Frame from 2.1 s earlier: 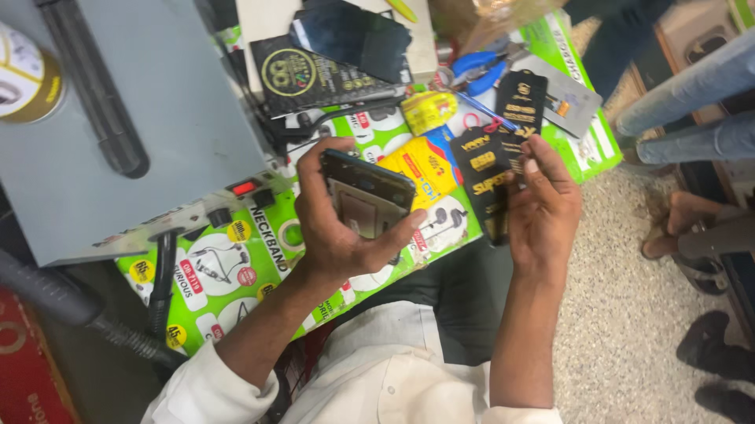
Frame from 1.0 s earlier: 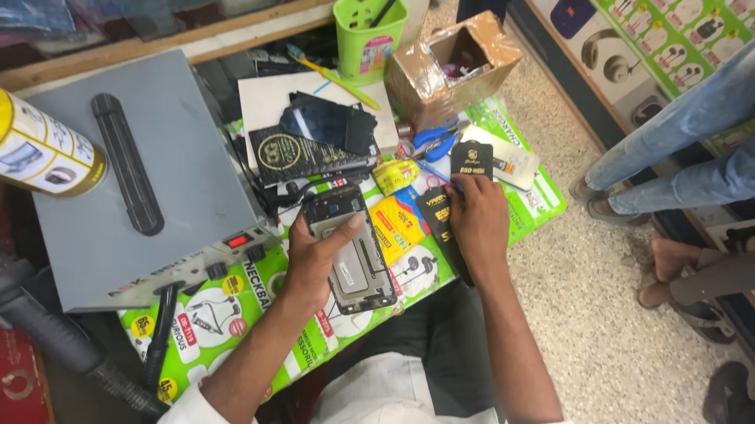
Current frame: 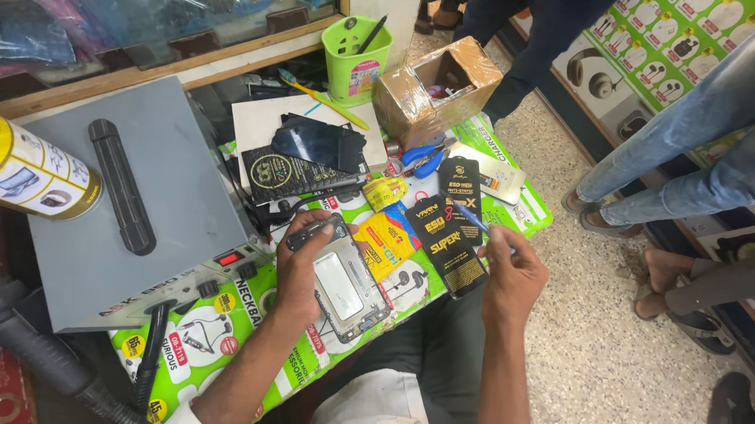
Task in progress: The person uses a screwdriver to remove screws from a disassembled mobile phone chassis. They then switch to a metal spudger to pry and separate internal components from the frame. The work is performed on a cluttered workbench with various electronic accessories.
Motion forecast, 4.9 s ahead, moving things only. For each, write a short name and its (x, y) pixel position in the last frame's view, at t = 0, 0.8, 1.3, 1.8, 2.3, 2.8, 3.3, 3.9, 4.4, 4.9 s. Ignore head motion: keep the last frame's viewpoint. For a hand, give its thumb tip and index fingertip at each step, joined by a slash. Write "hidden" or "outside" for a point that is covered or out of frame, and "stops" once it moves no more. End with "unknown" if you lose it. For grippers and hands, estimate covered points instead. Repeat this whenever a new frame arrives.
disassembled phone chassis: (339, 278) (354, 310) (340, 271) (344, 265) stops
blue precision screwdriver: (478, 223) (421, 261) (439, 280) (478, 323) (442, 339) (436, 339) (430, 342) (431, 338) (419, 326) (425, 322)
left hand: (331, 231)/(328, 216) (362, 282)/(384, 255) (322, 219)/(335, 217) (338, 230)/(330, 213) stops
right hand: (495, 234)/(494, 226) (431, 271)/(423, 255) (434, 277)/(437, 272) (488, 328)/(480, 319) (425, 327)/(437, 324) (420, 327)/(430, 327) (415, 325)/(426, 331) (415, 321)/(429, 324) (405, 310)/(417, 314) (409, 306)/(421, 312)

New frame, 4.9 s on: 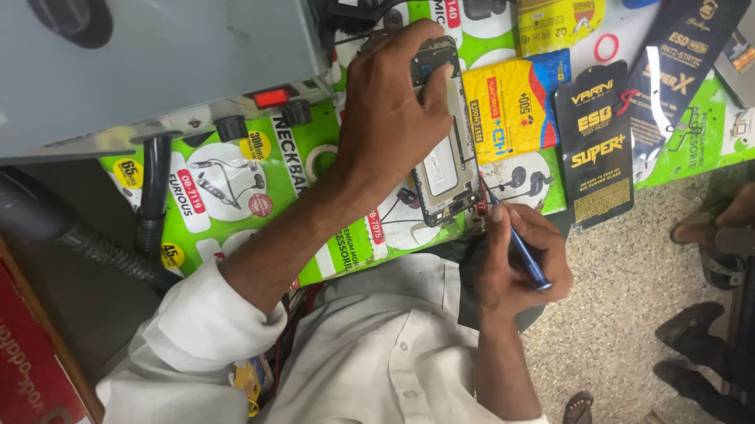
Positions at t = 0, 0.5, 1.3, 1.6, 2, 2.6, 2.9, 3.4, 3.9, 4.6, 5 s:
disassembled phone chassis: (441, 131) (440, 131) (438, 136) (438, 136) (439, 137) (457, 165) (426, 196) (440, 172) (440, 150) stops
blue precision screwdriver: (516, 237) (518, 237) (513, 212) (503, 238) (502, 236) (563, 243) (569, 203) (557, 175) (510, 239) (496, 236) (494, 240)
left hand: (443, 69)/(440, 35) (446, 67)/(443, 32) (446, 67)/(442, 34) (444, 71)/(444, 34) (444, 72)/(444, 32) (495, 123)/(491, 62) (467, 164)/(477, 112) (469, 142)/(461, 71) (459, 105)/(446, 52) (459, 112)/(444, 50) (463, 114)/(448, 50)
right hand: (501, 211)/(512, 222) (507, 216)/(518, 222) (496, 191)/(507, 196) (490, 207)/(500, 221) (489, 207)/(498, 220) (552, 226)/(564, 214) (554, 185)/(552, 176) (541, 166)/(541, 154) (490, 202)/(505, 210) (474, 202)/(486, 206) (478, 208)/(491, 216)

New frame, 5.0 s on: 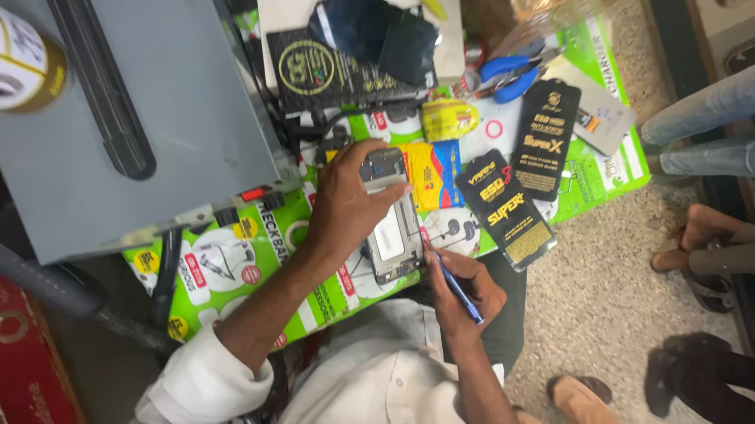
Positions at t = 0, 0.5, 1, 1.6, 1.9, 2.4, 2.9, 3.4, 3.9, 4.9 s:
disassembled phone chassis: (390, 216) (391, 215) (392, 215) (386, 227) (379, 239) (373, 245) (373, 247) (379, 250) (380, 253) (372, 230)
blue precision screwdriver: (452, 281) (452, 289) (449, 289) (454, 285) (449, 265) (449, 283) (455, 271) (442, 291) (437, 297) (454, 293)
left hand: (404, 186)/(383, 144) (406, 187)/(384, 145) (401, 185)/(384, 149) (408, 194)/(400, 165) (406, 206)/(402, 181) (404, 219)/(407, 190) (405, 220)/(408, 192) (402, 218)/(403, 201) (401, 223)/(406, 199) (396, 204)/(399, 164)
right hand: (434, 257)/(445, 262) (434, 260)/(444, 269) (430, 260)/(442, 274) (426, 260)/(437, 263) (424, 240)/(439, 250) (420, 254)/(432, 264) (426, 248)/(439, 257) (417, 256)/(431, 268) (413, 261)/(426, 278) (423, 266)/(438, 267)

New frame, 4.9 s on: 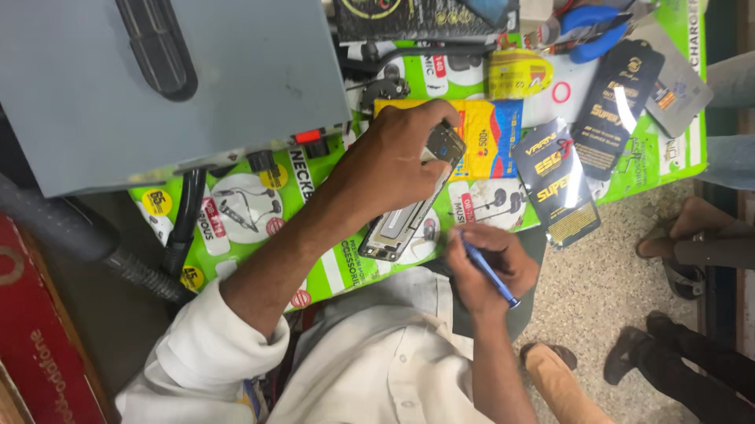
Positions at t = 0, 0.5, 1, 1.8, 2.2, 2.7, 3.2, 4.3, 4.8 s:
disassembled phone chassis: (412, 192) (405, 199) (404, 199) (406, 204) (404, 203) (406, 201) (404, 207) (401, 176) (393, 164)
blue precision screwdriver: (485, 266) (484, 247) (470, 257) (458, 262) (422, 291) (414, 297) (435, 280) (532, 312) (527, 183)
left hand: (442, 166)/(453, 120) (437, 186)/(464, 142) (443, 193)/(472, 148) (441, 186)/(473, 154) (430, 188)/(470, 159) (434, 188)/(471, 168) (436, 192)/(471, 164) (438, 168)/(430, 108) (439, 149)/(428, 96)
right hand: (454, 235)/(470, 237) (450, 221)/(471, 226) (437, 224)/(450, 229) (430, 232)/(442, 235) (395, 254)/(413, 263) (393, 260)/(411, 266) (415, 231)/(430, 247) (550, 292)/(503, 301) (512, 188)/(499, 184)

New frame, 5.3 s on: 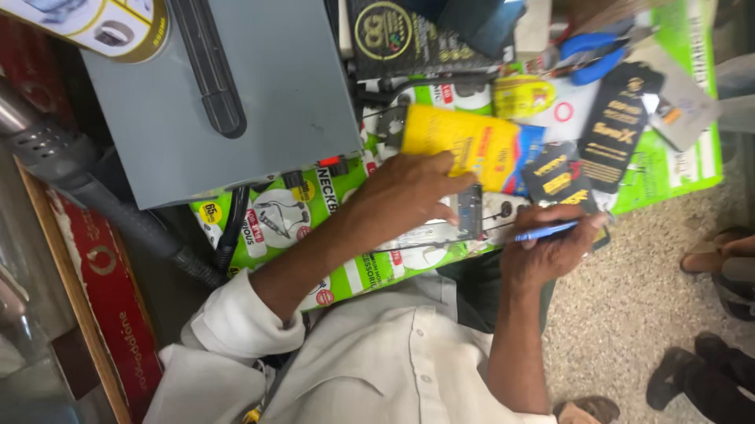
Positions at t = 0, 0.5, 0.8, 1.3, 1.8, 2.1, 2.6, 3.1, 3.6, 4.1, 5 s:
blue precision screwdriver: (537, 233) (532, 272) (519, 278) (502, 263) (514, 258) (518, 262) (515, 281) (512, 263) (517, 256) (501, 239) (501, 239)
yellow and blue padded packet: (470, 150) (487, 143) stops
left hand: (451, 224)/(467, 183) (460, 249)/(468, 184) (459, 248)/(472, 187) (459, 251)/(475, 192) (457, 252)/(479, 190) (464, 248)/(480, 189) (456, 250)/(478, 189) (460, 250)/(475, 185) (445, 253)/(467, 178) (444, 255)/(451, 191) (445, 258)/(452, 193)
right hand: (600, 224)/(549, 220) (524, 254)/(529, 250) (511, 257)/(514, 261) (496, 239)/(502, 256) (505, 233)/(509, 251) (505, 234)/(510, 253) (504, 245)/(508, 262) (503, 235)/(508, 256) (510, 234)/(522, 238) (492, 217)/(502, 219) (493, 207)/(501, 224)

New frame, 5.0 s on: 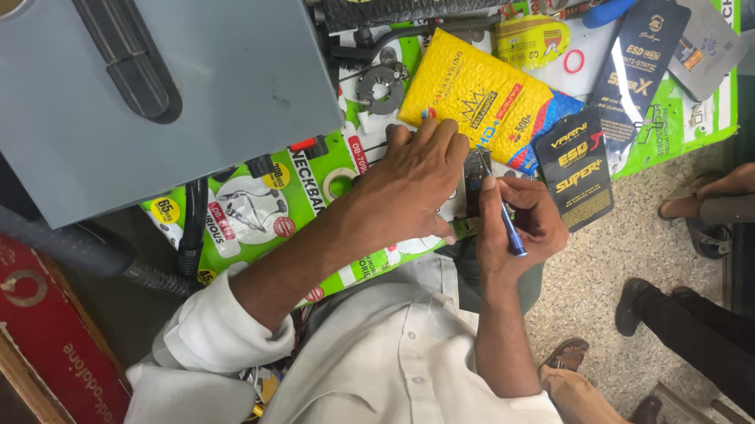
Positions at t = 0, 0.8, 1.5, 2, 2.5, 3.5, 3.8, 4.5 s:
disassembled phone chassis: (425, 188) (454, 186) (443, 145) (439, 142) (439, 142) (436, 145) stops
blue precision screwdriver: (504, 212) (584, 186) (583, 171) (513, 219) (499, 241) (493, 209) (507, 208) (505, 210)
yellow and blue padded packet: (488, 102) (482, 112) (499, 114) stops
black Varni ESD Super+ screen protector: (573, 168) (563, 165) (601, 125) (600, 136) stops
black Super X screen protector: (636, 74) (636, 74) (648, 73) (651, 65) stops
left hand: (443, 237)/(448, 164) (460, 230)/(493, 129) (434, 167)/(435, 173) (439, 167)/(445, 168) (439, 172)/(445, 171) (442, 177)/(445, 177) (436, 175)/(432, 179) (428, 179)/(434, 183)
right hand: (494, 178)/(503, 196) (526, 183)/(570, 173) (546, 154)/(569, 152) (499, 200)/(509, 194) (479, 216)/(494, 225) (474, 184)/(487, 188) (480, 180)/(496, 192) (480, 182)/(492, 195)

